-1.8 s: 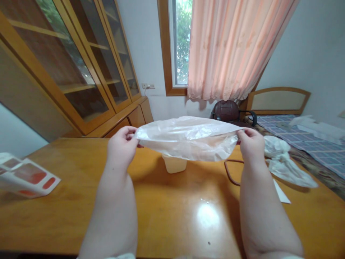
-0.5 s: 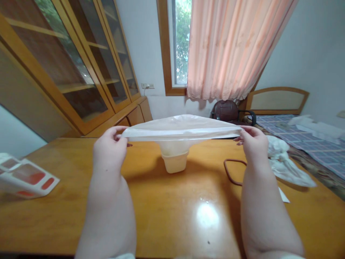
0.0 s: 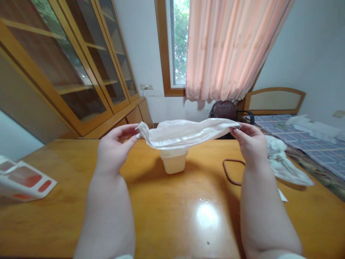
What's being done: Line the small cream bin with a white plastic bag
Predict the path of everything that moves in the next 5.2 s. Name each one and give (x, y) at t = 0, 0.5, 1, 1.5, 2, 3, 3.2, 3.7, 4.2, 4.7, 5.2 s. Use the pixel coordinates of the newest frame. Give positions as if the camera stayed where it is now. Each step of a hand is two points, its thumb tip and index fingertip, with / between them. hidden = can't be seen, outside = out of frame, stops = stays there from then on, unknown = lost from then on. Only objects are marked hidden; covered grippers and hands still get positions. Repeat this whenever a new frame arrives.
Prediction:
white plastic bag: (183, 134) (179, 132) (178, 145) (194, 144) (222, 146) (209, 156) (205, 151) (198, 152) (192, 152) (197, 158) (203, 180)
small cream bin: (174, 160) (174, 160) (174, 160) (173, 159) (146, 155) (134, 161) stops
left hand: (140, 135)/(137, 127) (115, 126)/(113, 127) (163, 141)/(161, 141) (163, 143)/(159, 143) (133, 147)/(133, 146) (160, 136)/(161, 136) (147, 133)/(147, 133) (144, 132)/(143, 132) (133, 128)/(132, 129) (142, 131)/(140, 132) (165, 138)/(164, 141)
right hand: (234, 130)/(238, 124) (243, 125)/(243, 130) (192, 153)/(185, 144) (216, 142)/(211, 140) (251, 124)/(248, 121) (230, 129)/(226, 129) (235, 130)/(235, 127) (241, 127)/(239, 127) (247, 125)/(245, 128) (257, 126)/(255, 131) (242, 128)/(241, 122)

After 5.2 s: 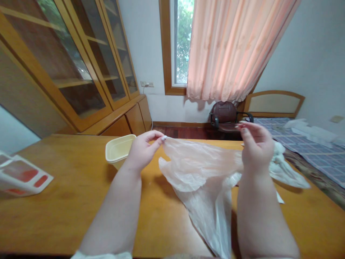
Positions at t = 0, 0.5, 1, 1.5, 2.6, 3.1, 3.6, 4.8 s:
white plastic bag: (204, 180) (205, 184) (203, 171) (195, 154) (197, 146) (193, 147) (193, 148) (193, 152)
left hand: (166, 137)/(165, 139) (179, 157)/(180, 148) (168, 141)/(163, 144) (131, 125)/(129, 126) (114, 121)/(112, 124) (133, 126)/(131, 126) (143, 129)/(141, 129) (142, 176)/(139, 178)
right hand: (245, 129)/(243, 123) (213, 138)/(211, 139) (248, 126)/(245, 130) (297, 128)/(290, 138) (299, 147)/(317, 144) (243, 127)/(241, 132) (241, 128)/(239, 132) (252, 162)/(248, 163)

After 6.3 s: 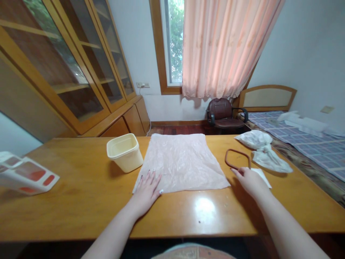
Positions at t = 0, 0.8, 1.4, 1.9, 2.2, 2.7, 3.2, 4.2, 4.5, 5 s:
white plastic bag: (181, 163) (184, 167) (184, 166) (185, 166) (184, 166) (185, 173) (183, 169) (185, 172) stops
right hand: (232, 169)/(237, 177) (234, 181)/(238, 182) (201, 186)/(199, 175) (203, 184)/(206, 169) (218, 182)/(223, 169) (217, 185)/(221, 172) (183, 178)/(183, 167) (227, 174)/(230, 168) (232, 190)/(237, 190) (232, 188)/(234, 189)

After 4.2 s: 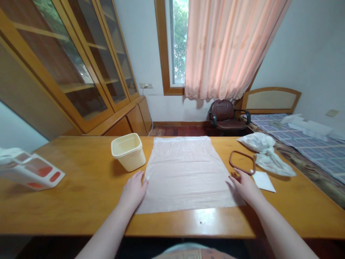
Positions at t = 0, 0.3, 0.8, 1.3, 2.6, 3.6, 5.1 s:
left hand: (146, 179)/(143, 172) (140, 198)/(136, 191) (148, 208)/(148, 193) (147, 206)/(153, 194) (142, 175)/(144, 173) (174, 195)/(174, 178) (168, 170)/(165, 160)
right hand: (229, 176)/(232, 170) (234, 193)/(239, 192) (233, 190)/(236, 191) (235, 192)/(232, 186) (230, 173)/(230, 176) (192, 188)/(193, 172) (203, 163)/(203, 155)

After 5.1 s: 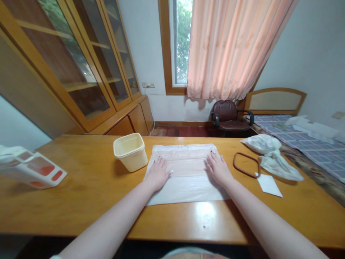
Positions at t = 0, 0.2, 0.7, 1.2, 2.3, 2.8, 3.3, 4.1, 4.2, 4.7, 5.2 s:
white plastic bag: (187, 173) (187, 173) (187, 171) (187, 170) (187, 170) (187, 170) (188, 170) (188, 170) (188, 170) (187, 169) (188, 161)
left hand: (171, 171)/(168, 160) (183, 165)/(184, 155) (169, 153)/(162, 146) (178, 151)/(175, 144) (154, 168)/(153, 161) (151, 177)/(148, 174) (144, 176)/(145, 175) (151, 181)/(150, 176) (151, 180)/(150, 180) (147, 171)/(146, 171) (156, 156)/(155, 155)
right hand: (206, 164)/(206, 156) (187, 159)/(184, 153) (201, 150)/(206, 144) (195, 148)/(196, 141) (218, 163)/(219, 160) (224, 173)/(228, 173) (230, 171)/(233, 175) (230, 175)/(230, 177) (231, 174)/(230, 175) (228, 166)/(229, 170) (221, 151)/(222, 155)

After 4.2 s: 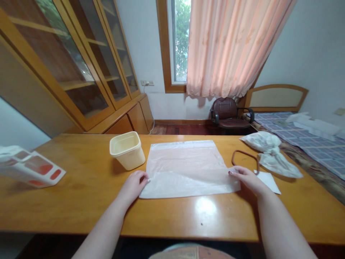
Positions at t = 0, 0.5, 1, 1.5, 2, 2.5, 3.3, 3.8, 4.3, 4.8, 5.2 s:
white plastic bag: (186, 169) (185, 168) (187, 159) (186, 162) (185, 163) (186, 162) (186, 161) (185, 163) (184, 165) stops
left hand: (149, 179)/(148, 179) (144, 170)/(144, 170) (154, 155)/(153, 154) (153, 169)/(152, 161) (151, 171)/(150, 162) (149, 166)/(152, 160) (152, 168)/(151, 157) (168, 184)/(168, 169) (166, 185)/(167, 171) (146, 174)/(145, 177) (141, 176)/(142, 174)
right hand: (229, 173)/(228, 174) (226, 165)/(227, 169) (219, 150)/(220, 153) (225, 163)/(227, 159) (224, 158)/(224, 155) (221, 160)/(223, 155) (226, 161)/(226, 158) (227, 165)/(226, 160) (229, 171)/(226, 165) (225, 170)/(226, 166) (226, 176)/(226, 170)

